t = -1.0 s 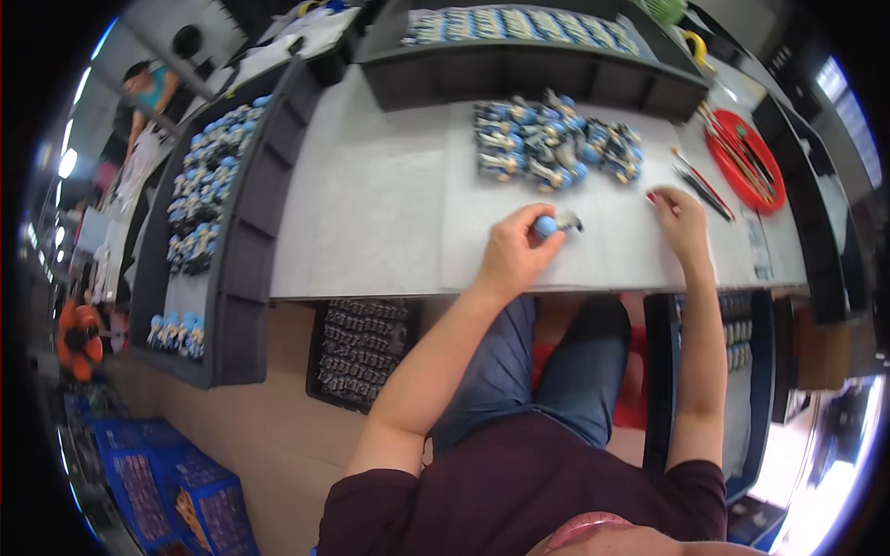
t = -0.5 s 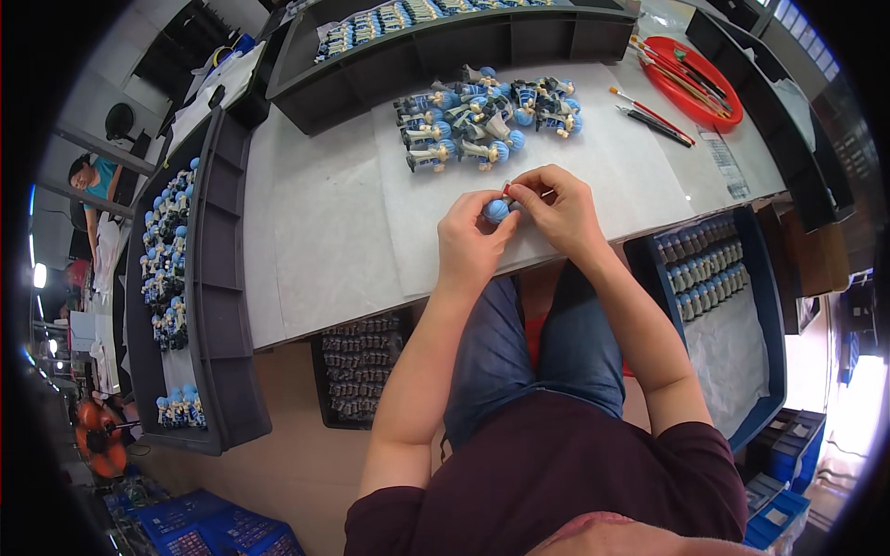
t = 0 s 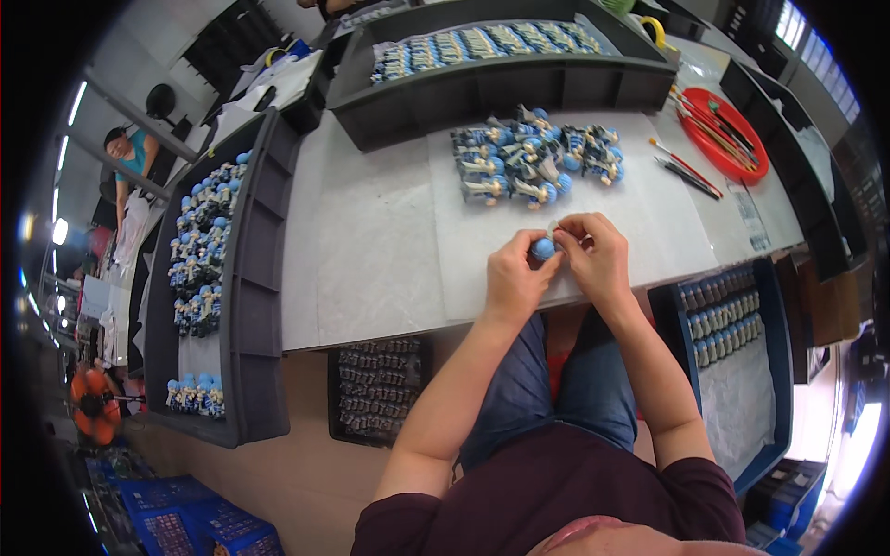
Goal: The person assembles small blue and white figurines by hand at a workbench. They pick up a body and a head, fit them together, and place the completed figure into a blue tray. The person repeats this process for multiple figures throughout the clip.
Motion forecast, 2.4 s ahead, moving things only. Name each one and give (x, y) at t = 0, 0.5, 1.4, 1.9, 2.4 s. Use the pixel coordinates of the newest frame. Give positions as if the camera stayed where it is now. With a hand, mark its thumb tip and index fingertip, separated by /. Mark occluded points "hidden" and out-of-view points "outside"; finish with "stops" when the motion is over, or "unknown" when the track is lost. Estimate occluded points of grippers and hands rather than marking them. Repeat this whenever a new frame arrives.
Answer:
small dark red piece: (556, 235) (551, 234) (554, 228) (576, 206) hidden
right hand: (560, 234)/(564, 225) (563, 233)/(561, 229) (563, 232)/(563, 228) (581, 208)/(583, 205) (566, 227)/(563, 221)

